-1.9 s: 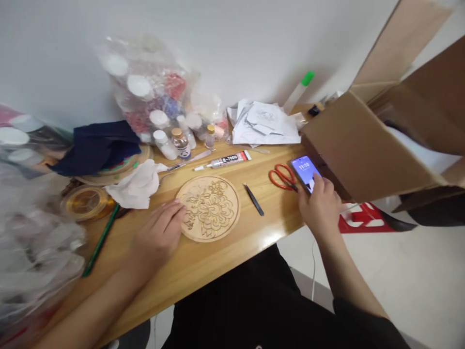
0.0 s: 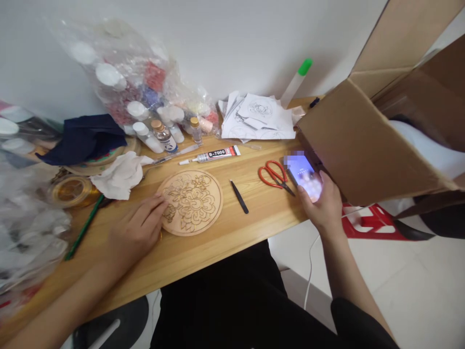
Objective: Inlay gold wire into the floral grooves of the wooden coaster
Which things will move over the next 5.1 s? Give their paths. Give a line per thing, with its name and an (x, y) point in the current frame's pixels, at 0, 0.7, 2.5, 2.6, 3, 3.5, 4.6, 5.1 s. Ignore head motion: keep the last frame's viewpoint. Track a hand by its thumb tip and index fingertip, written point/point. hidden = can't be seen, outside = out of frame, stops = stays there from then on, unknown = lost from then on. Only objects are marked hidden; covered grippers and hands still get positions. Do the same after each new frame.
black tweezers: (239, 197) (240, 198) hidden (256, 181) (213, 149) (210, 152) (215, 153) (215, 151)
left hand: (159, 215)/(172, 204) (161, 214)/(174, 201) (159, 216)/(165, 210) (158, 216)/(165, 209) (156, 217)/(166, 209) (160, 214)/(172, 204) (175, 197)/(187, 190) (172, 198)/(183, 192)
right hand: (298, 187)/(315, 172) (242, 210)/(254, 223) unknown

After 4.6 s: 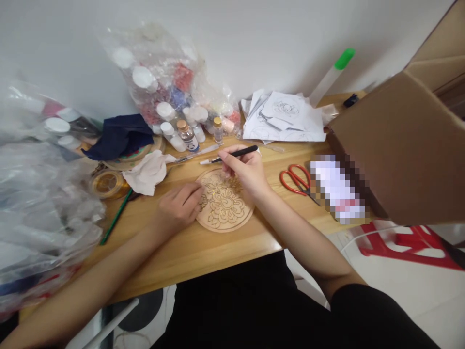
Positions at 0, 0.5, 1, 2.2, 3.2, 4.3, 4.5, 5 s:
black tweezers: (237, 154) (230, 151) (226, 155) (221, 163) (219, 167) (209, 181) stops
thin piece of gold wire: hidden hidden hidden (193, 215) (191, 221) (188, 223) (185, 223) (184, 221)
left hand: (195, 197)/(207, 191) (192, 197)/(202, 193) (191, 201)/(203, 197) (193, 201)/(201, 198) (192, 200)/(199, 198) (191, 200)/(197, 197) (186, 196)/(192, 192) (187, 193)/(193, 188)
right hand: (215, 149)/(222, 156) (216, 151)/(221, 156) (211, 156)/(216, 161) (204, 168)/(212, 170) (208, 169)/(204, 170) (200, 186)/(192, 184) stops

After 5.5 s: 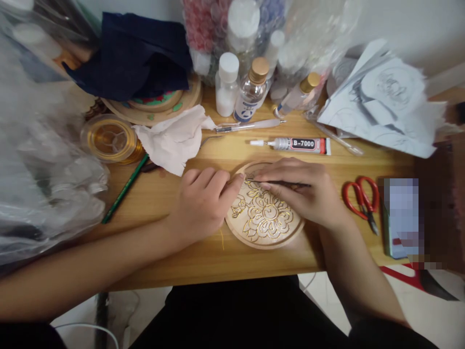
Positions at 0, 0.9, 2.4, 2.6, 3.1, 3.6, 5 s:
thin piece of gold wire: (223, 225) (223, 236) (226, 235) (226, 237) (234, 231) stops
left hand: (231, 186)/(241, 177) (235, 192)/(236, 187) (236, 194)/(238, 188) (236, 198)/(242, 183) (233, 193)/(239, 186) stops

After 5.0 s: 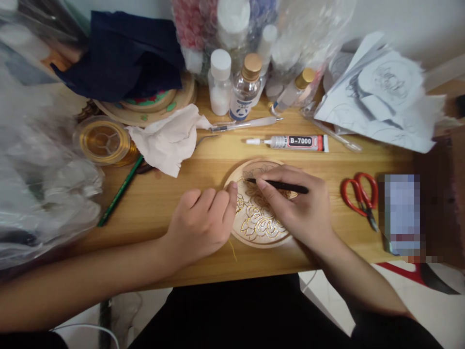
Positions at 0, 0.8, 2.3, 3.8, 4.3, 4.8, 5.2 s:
black tweezers: (278, 185) (278, 187) (270, 190) (271, 189) (271, 189) (288, 178) (316, 161)
thin piece of gold wire: (230, 235) (230, 233) (244, 202) (240, 197) (240, 195) hidden hidden
left hand: (229, 195)/(235, 186) (227, 194)/(234, 187) (242, 214)/(241, 207) (236, 197)/(237, 183) (234, 197)/(238, 190) (232, 198)/(239, 189) (225, 193)/(245, 177)
right hand: (259, 181)/(256, 182) (258, 182)/(255, 183) (252, 187)/(246, 187) (251, 187)/(248, 186) (252, 188)/(248, 187) (266, 176)/(262, 172) (295, 151)/(291, 151)

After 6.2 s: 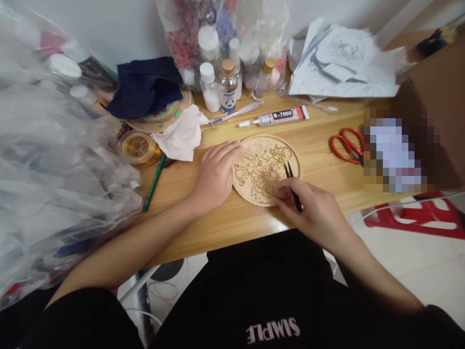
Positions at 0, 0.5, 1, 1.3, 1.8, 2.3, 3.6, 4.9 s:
black tweezers: (293, 187) (299, 187) (287, 192) (272, 179) (262, 175) (262, 171) (294, 146) (289, 141)
round wooden coaster with floral pattern: (266, 170) (266, 170) (266, 170) (266, 170) (266, 170) (266, 170) (275, 167) (272, 169)
thin piece of gold wire: hidden hidden hidden hidden (238, 165) (242, 167) hidden (253, 158)
left hand: (227, 164)/(244, 150) (234, 160)/(242, 149) (224, 151)/(227, 149) (227, 152)/(230, 150) (231, 153)/(231, 151) (234, 149)/(230, 146) (247, 177)/(250, 165) (239, 156)/(239, 164)
right hand: (283, 199)/(279, 194) (288, 194)/(283, 193) (280, 197)/(273, 196) (254, 192)/(255, 185) (249, 180)/(248, 185) (253, 181)/(247, 185) (288, 161)/(292, 169) (274, 147)/(270, 159)

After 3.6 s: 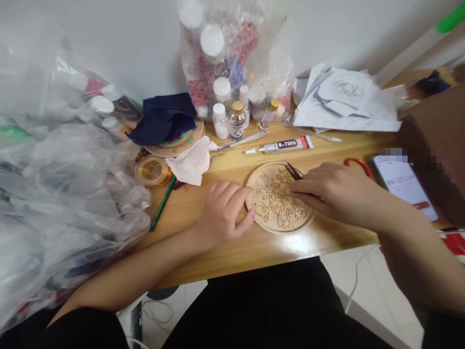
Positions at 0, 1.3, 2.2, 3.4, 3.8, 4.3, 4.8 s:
black tweezers: (298, 177) (293, 177) (322, 182) (304, 194) (308, 198) (310, 206) (330, 218)
round wooden coaster with floral pattern: (280, 197) (276, 202) (280, 200) (274, 186) (270, 189) (273, 194) (282, 201)
thin piece of gold wire: hidden (258, 189) hidden (292, 193) (299, 186) (292, 203) (301, 228)
left hand: (251, 206)/(255, 193) (245, 186)/(244, 193) (242, 196)/(259, 182) (261, 219)/(256, 218) (266, 226)/(256, 220) (264, 216)/(257, 220) (272, 234)/(262, 243)
right hand: (293, 192)/(296, 199) (279, 181)/(274, 192) (303, 180)/(300, 190) (290, 197)/(289, 205) (293, 198)/(291, 205) (295, 207)/(292, 215) (309, 226)/(312, 218)

